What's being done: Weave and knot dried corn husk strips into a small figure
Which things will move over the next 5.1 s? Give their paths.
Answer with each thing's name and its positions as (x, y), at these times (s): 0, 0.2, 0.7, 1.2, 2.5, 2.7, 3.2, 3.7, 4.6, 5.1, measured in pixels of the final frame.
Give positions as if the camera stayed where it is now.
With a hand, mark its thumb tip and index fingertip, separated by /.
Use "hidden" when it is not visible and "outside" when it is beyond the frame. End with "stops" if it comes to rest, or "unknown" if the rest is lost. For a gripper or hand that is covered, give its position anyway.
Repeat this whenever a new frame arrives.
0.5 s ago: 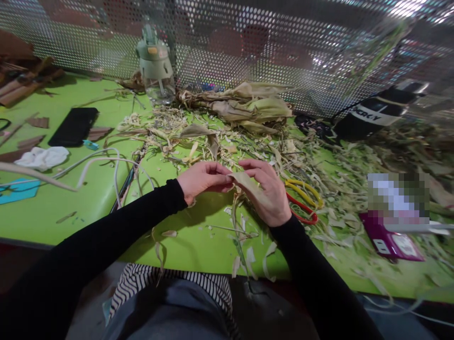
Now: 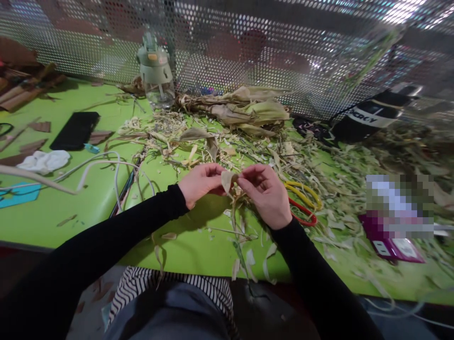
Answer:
dried corn husk strip figure: (230, 179) (231, 175) (227, 171) (234, 176) (237, 179) (232, 176) (234, 171) (233, 172) (238, 179) (232, 178)
left hand: (234, 179)/(228, 177) (230, 176)/(227, 175) (227, 175)/(225, 172) (233, 183)/(228, 182) (240, 189)/(235, 187) (237, 188)/(239, 189) (235, 181)/(231, 182) (242, 181)/(226, 181) (245, 183)/(231, 184) (237, 183)/(226, 182)
right hand: (239, 180)/(241, 170) (235, 184)/(233, 177) (252, 171)/(251, 162) (239, 182)/(239, 184) (240, 182)/(242, 178) (239, 183)/(242, 173) (240, 180)/(242, 176) (237, 183)/(234, 184) (242, 183)/(242, 178) (238, 187)/(238, 186)

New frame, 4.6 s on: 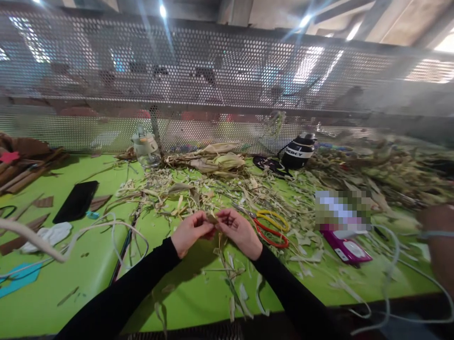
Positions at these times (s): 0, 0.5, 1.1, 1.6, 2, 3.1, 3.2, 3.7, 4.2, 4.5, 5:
dried corn husk strip figure: (214, 220) (210, 220) (213, 218) (211, 216) (212, 221) (214, 221) (212, 217) (213, 218) (203, 204) stops
scissors with red and yellow handles: (260, 223) (260, 223) (260, 223) (260, 223) (260, 223) (260, 223) (260, 223) (260, 221) (261, 203) (230, 222) (226, 224)
left hand: (217, 223)/(210, 224) (213, 224)/(206, 224) (216, 221)/(209, 225) (214, 219)/(206, 222) (216, 224)/(209, 226) (215, 222)/(210, 224) (212, 217)/(206, 219) (212, 220)/(207, 219) (204, 206)/(200, 207) stops
right hand: (217, 223)/(218, 218) (215, 226)/(216, 225) (217, 225)/(216, 217) (222, 216)/(222, 215) (221, 228)/(218, 224) (218, 225)/(218, 223) (230, 224)/(227, 222) (263, 227)/(266, 221) (259, 214)/(262, 204) (227, 236)/(228, 224) (221, 234)/(226, 232)

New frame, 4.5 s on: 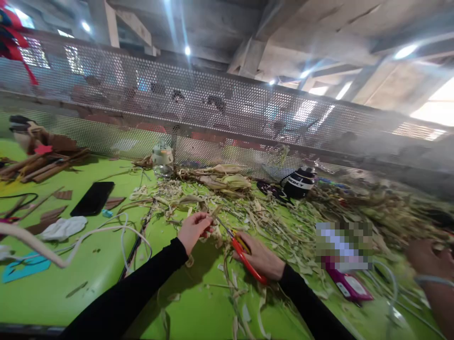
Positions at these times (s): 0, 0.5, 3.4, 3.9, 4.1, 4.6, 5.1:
dried corn husk strip figure: (213, 215) (211, 218) (213, 228) stops
scissors with red and yellow handles: (235, 240) (231, 241) (256, 227) stops

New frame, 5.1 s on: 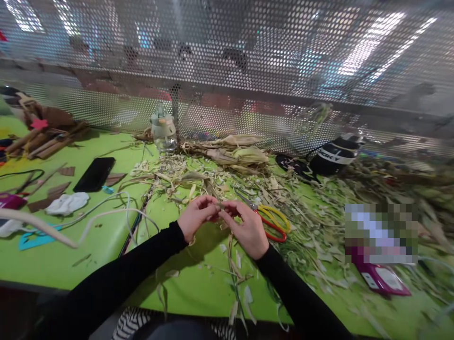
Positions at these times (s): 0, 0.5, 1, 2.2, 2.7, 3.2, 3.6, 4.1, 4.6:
dried corn husk strip figure: (219, 208) (223, 207) (224, 209) (226, 217) (227, 216) (227, 216) (224, 217) (226, 218) (223, 215)
scissors with red and yellow handles: (262, 214) (262, 214) (262, 214) (265, 213) (279, 213) (250, 218) (243, 224) (244, 226) (238, 223)
left hand: (223, 206)/(217, 205) (224, 207)/(219, 206) (225, 208)/(221, 208) (226, 210)/(221, 210) (231, 213)/(224, 212) (229, 213)/(224, 212) (227, 214)/(224, 214) (229, 218)/(223, 211) (223, 220)/(221, 211)
right hand: (221, 212)/(221, 205) (227, 210)/(224, 208) (227, 210)/(225, 211) (271, 227)/(272, 221) (247, 218)/(256, 217) (228, 219)/(239, 217) (224, 220)/(234, 218) (226, 221)/(236, 219) (228, 225)/(233, 219)

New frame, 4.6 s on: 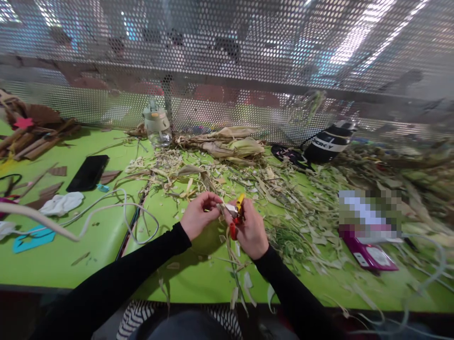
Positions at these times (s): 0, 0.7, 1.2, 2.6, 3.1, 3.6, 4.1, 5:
dried corn husk strip figure: (221, 207) (209, 190) (209, 191) (220, 204) (227, 206) (224, 203) (222, 207) (221, 207)
scissors with red and yellow handles: (236, 213) (236, 205) (234, 207) (266, 204) stops
left hand: (221, 211)/(220, 202) (209, 190)/(204, 183) (210, 194)/(207, 185) (222, 203)/(217, 201) (227, 206)/(223, 202) (226, 204)/(223, 201) (225, 205)/(221, 203) (220, 208)/(219, 204)
right hand: (227, 216)/(232, 210) (224, 213)/(238, 208) (226, 213)/(238, 213) (223, 209)/(221, 206) (229, 206)/(227, 207) (228, 206)/(227, 206) (224, 210)/(225, 210) (221, 210)/(223, 208)

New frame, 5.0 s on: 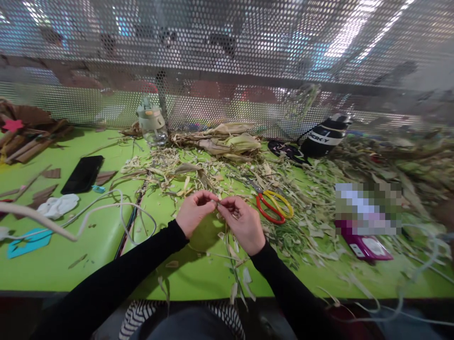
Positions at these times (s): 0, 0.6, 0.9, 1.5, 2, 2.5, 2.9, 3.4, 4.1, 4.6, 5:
left hand: (217, 204)/(216, 201) (223, 204)/(219, 196) (221, 202)/(216, 199) (216, 205)/(214, 196) (219, 203)/(217, 197) (226, 208)/(220, 204) (226, 210)/(218, 208) (222, 209)/(220, 208) (222, 210)/(222, 209) (222, 209)/(217, 207) (224, 208)/(222, 203)

